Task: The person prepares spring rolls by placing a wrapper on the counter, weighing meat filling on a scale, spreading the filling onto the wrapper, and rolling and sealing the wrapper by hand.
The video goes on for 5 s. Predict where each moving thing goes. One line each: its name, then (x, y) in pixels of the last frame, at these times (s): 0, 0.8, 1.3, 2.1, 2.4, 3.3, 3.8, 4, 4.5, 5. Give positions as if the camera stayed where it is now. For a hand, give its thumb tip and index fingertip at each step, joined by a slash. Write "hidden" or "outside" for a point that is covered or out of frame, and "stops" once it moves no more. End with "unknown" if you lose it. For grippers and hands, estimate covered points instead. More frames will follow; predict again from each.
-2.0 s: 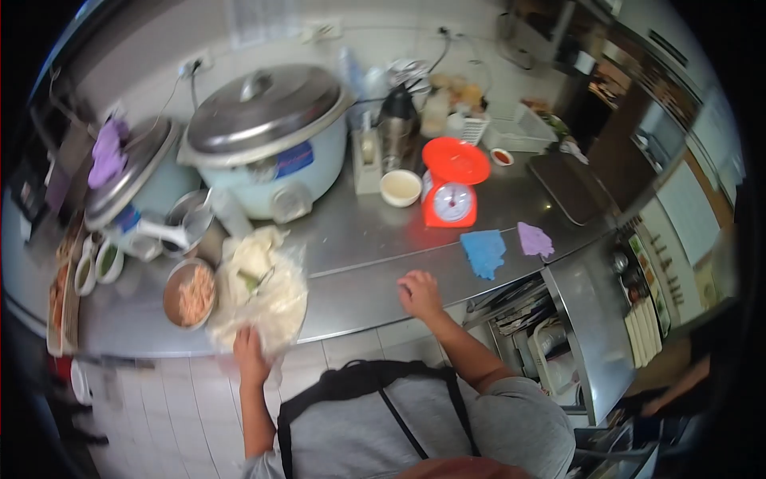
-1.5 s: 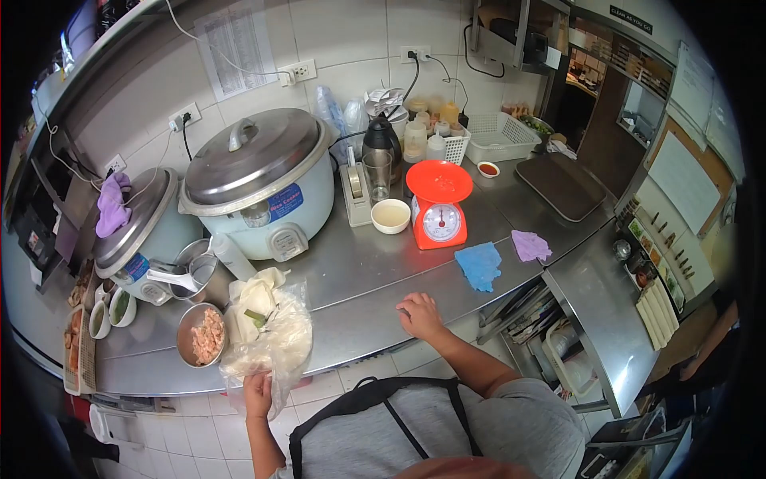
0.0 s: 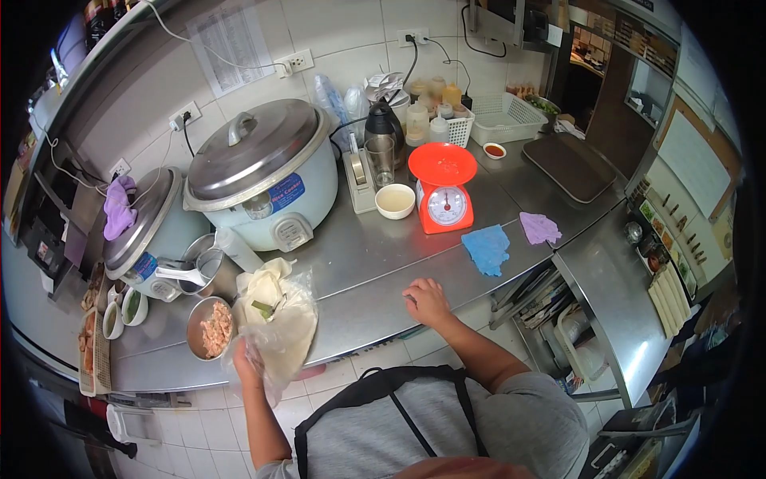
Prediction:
round spring roll wrapper: (278, 347) (217, 282) (322, 237) (387, 291) (388, 295) (389, 302) stops
left hand: (244, 340)/(248, 335) (198, 220)/(188, 219) (307, 187)/(297, 193) (336, 277)/(339, 274) (346, 307)/(339, 310) (196, 353)/(206, 358) (212, 354)/(222, 350) (220, 353)/(223, 351) (226, 355)/(218, 354) (221, 354)/(213, 353)
right hand: (410, 301)/(406, 296) (390, 289)/(391, 272) (349, 243)/(348, 229) (407, 313)/(403, 304) (439, 287)/(446, 280) (246, 306)/(247, 298) (195, 317)/(202, 308) (201, 326)/(202, 310) (201, 337)/(196, 317) (204, 344)/(189, 330)

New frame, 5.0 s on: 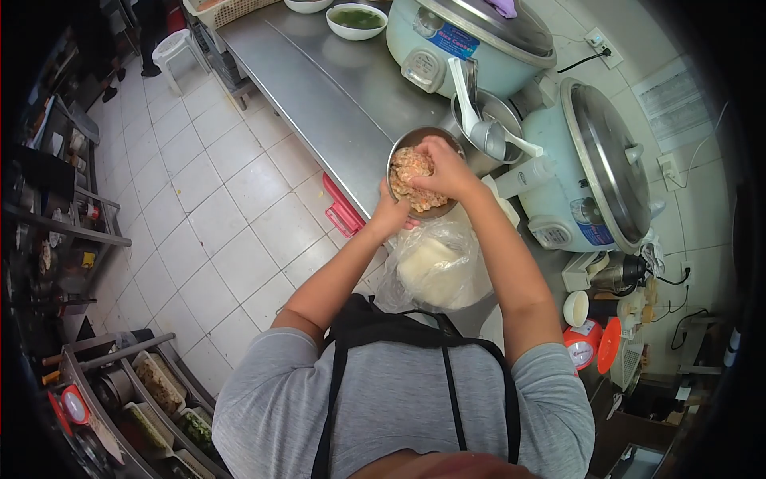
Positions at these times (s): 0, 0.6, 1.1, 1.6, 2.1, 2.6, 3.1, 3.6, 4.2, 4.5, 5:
portion of meat filling: hidden (417, 168) (431, 149) (563, 208) (615, 340) (610, 345) (608, 343) (608, 344) (611, 355) stops
left hand: (406, 201)/(392, 179) (401, 196)/(391, 180) (412, 197)/(416, 191) (417, 189)/(423, 198) (392, 219)/(362, 204) (428, 286)/(388, 265) (441, 291)/(402, 265) (431, 294)/(395, 269) (421, 304)/(388, 279) (427, 303)/(397, 278) (402, 297)/(375, 273)
right hand: (415, 178)/(420, 145) (428, 180)/(425, 161) (430, 163)/(437, 140) (582, 215)/(572, 196) (611, 345)/(620, 339) (610, 352)/(619, 346) (603, 356)/(606, 354) (605, 354)/(608, 350) (618, 368)/(618, 362) (627, 369)/(626, 363) (610, 351)/(608, 350)

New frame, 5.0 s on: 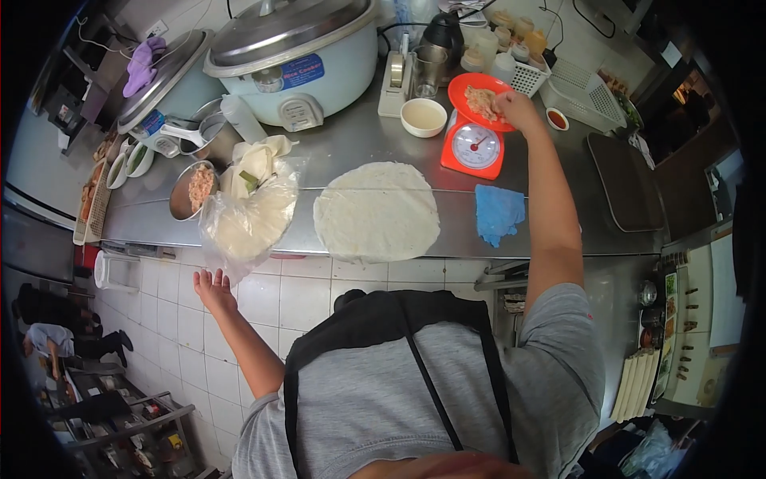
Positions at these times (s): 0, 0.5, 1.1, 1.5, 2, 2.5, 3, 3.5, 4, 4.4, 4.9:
portion of meat filling: (481, 102) (482, 100) (474, 99) (474, 99) (474, 99) (477, 99) (492, 98) (476, 100) (372, 213) (370, 212) (377, 214)
left hand: (201, 269)/(195, 271) (189, 258)/(186, 259) (172, 297)/(172, 299) (169, 315)/(169, 317) (174, 264)/(172, 266) (210, 265)/(203, 268) unknown
right hand: (492, 102)/(494, 103) (497, 116)/(498, 113) (177, 84)/(178, 83) (204, 136)/(208, 134) (494, 50)/(491, 53) (474, 80)/(480, 83) (488, 92)/(484, 86) (475, 99)/(466, 88) (372, 204)/(372, 192) (376, 221)/(373, 197) (379, 220)/(379, 200)

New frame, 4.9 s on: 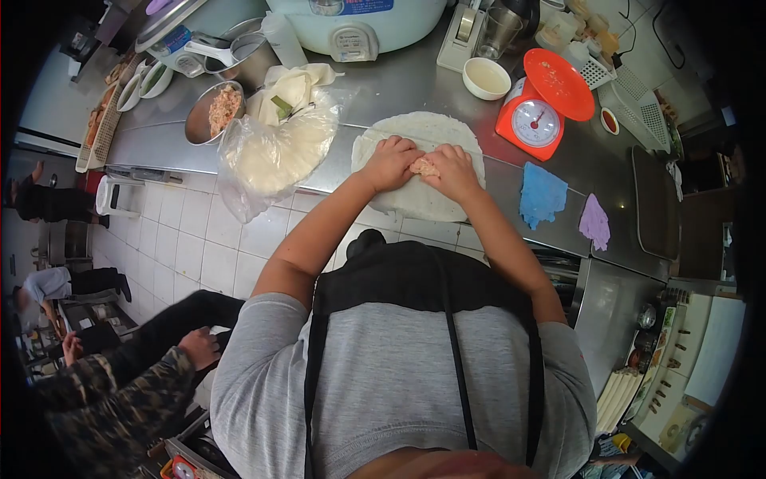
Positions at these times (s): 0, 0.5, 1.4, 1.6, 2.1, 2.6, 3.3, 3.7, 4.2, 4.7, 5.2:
portion of meat filling: (423, 168) (425, 169) (434, 168) (422, 167) (423, 167) (435, 169) stops
left hand: (412, 173)/(423, 151) (412, 173)/(416, 147) (423, 173)/(430, 158) (418, 169)/(424, 157) (417, 171)/(424, 155) (430, 175)/(438, 158) (430, 172)/(437, 161) (438, 177)/(446, 162) (449, 181)/(456, 167) (443, 179)/(447, 169) (455, 182)/(462, 171)
right hand: (425, 175)/(429, 153) (426, 172)/(434, 157) (432, 172)/(441, 162) (425, 176)/(432, 163) (424, 175)/(431, 159) (437, 180)/(446, 165) (438, 175)/(445, 166) (442, 181)/(447, 167) (453, 186)/(459, 170) (452, 182)/(459, 173) (459, 189)/(465, 175)

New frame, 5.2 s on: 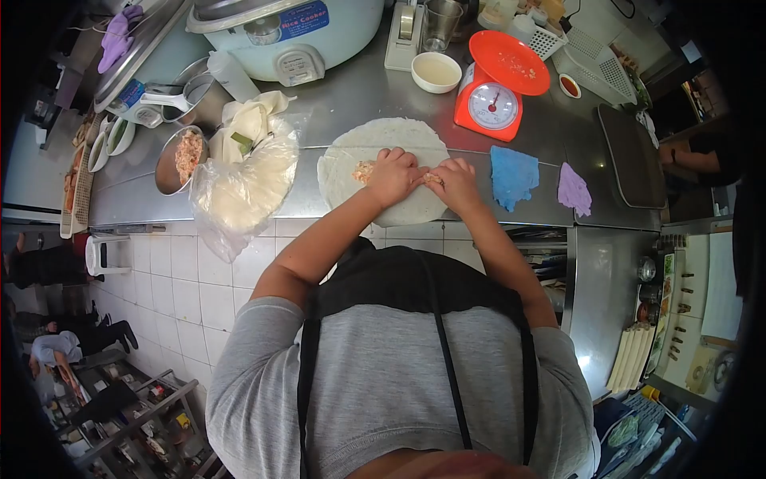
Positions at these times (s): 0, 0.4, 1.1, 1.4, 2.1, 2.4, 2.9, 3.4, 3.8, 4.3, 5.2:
portion of meat filling: (401, 176) (402, 175) (399, 173) (382, 170) (374, 167) (371, 169) stops
left hand: (422, 183)/(427, 170) (427, 184)/(431, 172) (393, 181)/(396, 166) (380, 183)/(384, 164) (369, 177)/(374, 160) (364, 179)/(368, 160) (359, 178)/(363, 162) (348, 176)/(352, 160) (346, 174)/(349, 159) (337, 176)/(342, 162) (331, 173)/(334, 159)
right hand: (428, 188)/(431, 173) (437, 185)/(439, 173) (432, 186)/(435, 171) (387, 181)/(390, 167) (385, 175)/(386, 165) (377, 176)/(377, 163) (368, 174)/(373, 168) (360, 174)/(363, 164) (356, 171)/(358, 162) (349, 174)/(352, 167) (340, 170)/(343, 162)

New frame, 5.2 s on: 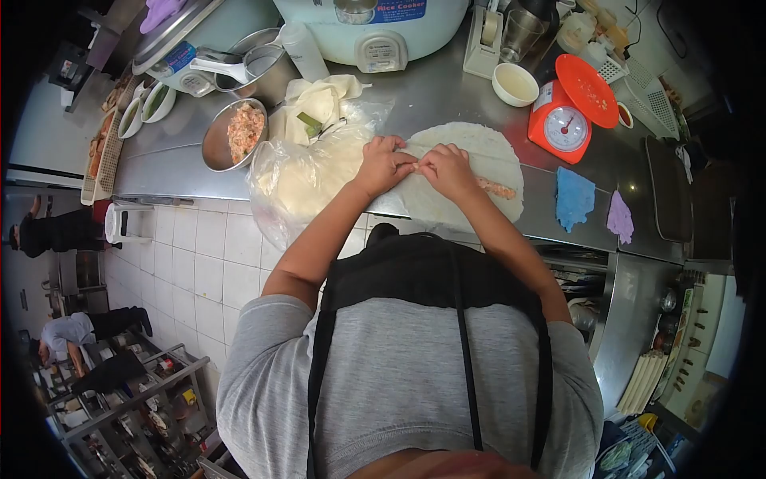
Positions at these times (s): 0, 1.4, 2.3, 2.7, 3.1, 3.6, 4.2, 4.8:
portion of meat filling: (452, 177) (463, 179) (469, 179) (474, 184) (474, 184) hidden hidden hidden
left hand: (410, 171)/(415, 157) (455, 185)/(459, 174) (422, 210)/(430, 178) (436, 206)/(434, 200) (433, 206)/(427, 204) (441, 166)/(433, 165) (435, 163)/(425, 161) (435, 166)/(423, 163)
right hand: (420, 170)/(425, 162) (468, 187)/(471, 177) (510, 207)/(517, 185) (491, 237)/(500, 209) (499, 232)/(496, 226) (509, 194)/(512, 184) (480, 203)/(478, 191) (466, 204)/(464, 191)

